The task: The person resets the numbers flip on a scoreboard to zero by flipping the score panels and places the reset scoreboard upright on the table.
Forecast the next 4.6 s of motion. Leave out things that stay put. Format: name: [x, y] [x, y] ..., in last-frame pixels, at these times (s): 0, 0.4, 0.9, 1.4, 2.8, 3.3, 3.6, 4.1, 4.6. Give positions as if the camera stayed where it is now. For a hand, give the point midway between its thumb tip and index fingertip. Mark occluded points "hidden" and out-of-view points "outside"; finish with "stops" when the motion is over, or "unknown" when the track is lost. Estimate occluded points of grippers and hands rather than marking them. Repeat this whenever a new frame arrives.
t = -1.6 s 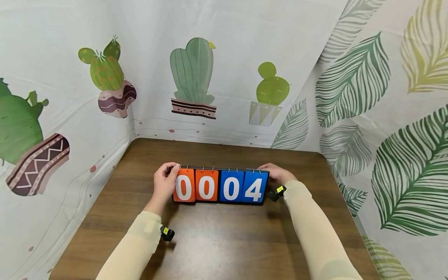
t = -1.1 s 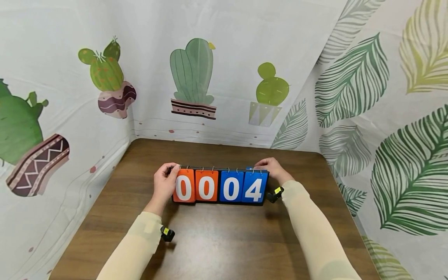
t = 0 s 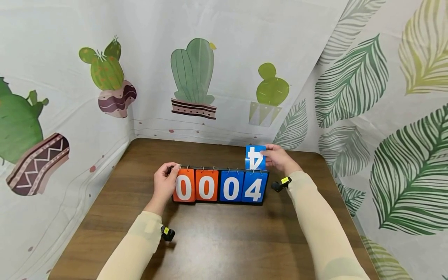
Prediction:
blue number card (3 front, 4 back): [255, 157] [255, 152] [260, 158] [259, 175] [254, 186] stops
right hand: [255, 151] [253, 141] [253, 150] [257, 175] [241, 199] [239, 192] [252, 166] [257, 148] [249, 166]

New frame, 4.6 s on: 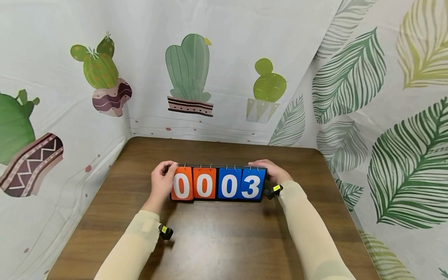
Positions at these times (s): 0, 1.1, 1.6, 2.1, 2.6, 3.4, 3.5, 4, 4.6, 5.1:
blue number card (2 front, 3 back): hidden hidden hidden hidden [250, 166] [255, 151] [254, 149] [258, 154] [256, 191] [252, 185]
right hand: [247, 163] [249, 169] [249, 169] [249, 169] [248, 164] [256, 140] [256, 138] [256, 146] [250, 193] [246, 200]

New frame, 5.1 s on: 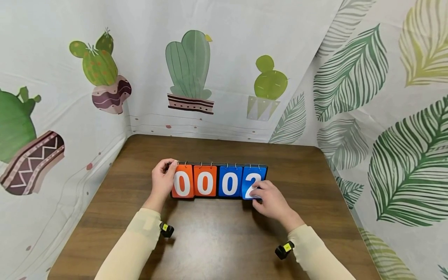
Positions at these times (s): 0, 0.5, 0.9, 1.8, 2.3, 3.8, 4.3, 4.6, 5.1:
blue number card (1 front, 2 back): hidden hidden hidden hidden hidden hidden [253, 158] [254, 149] [258, 148]
right hand: [247, 198] [243, 196] [251, 173] [250, 158] [246, 167] [248, 165] [251, 153] [252, 139] [253, 137]

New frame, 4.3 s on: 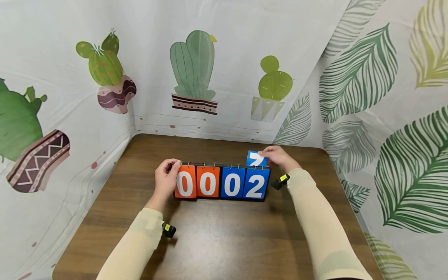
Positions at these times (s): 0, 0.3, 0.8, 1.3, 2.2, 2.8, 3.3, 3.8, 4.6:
blue number card (1 front, 2 back): [257, 159] [258, 150] [262, 149] [261, 175] [256, 184] stops
right hand: [254, 155] [256, 140] [257, 138] [257, 178] [246, 198] [241, 197] [265, 162] [256, 155] [250, 167]

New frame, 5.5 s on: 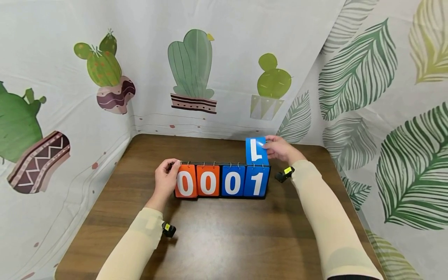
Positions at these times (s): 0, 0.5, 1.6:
blue number card (0 front, 1 back): [256, 151] [261, 146] [257, 182]
right hand: [255, 144] [256, 136] [249, 194]

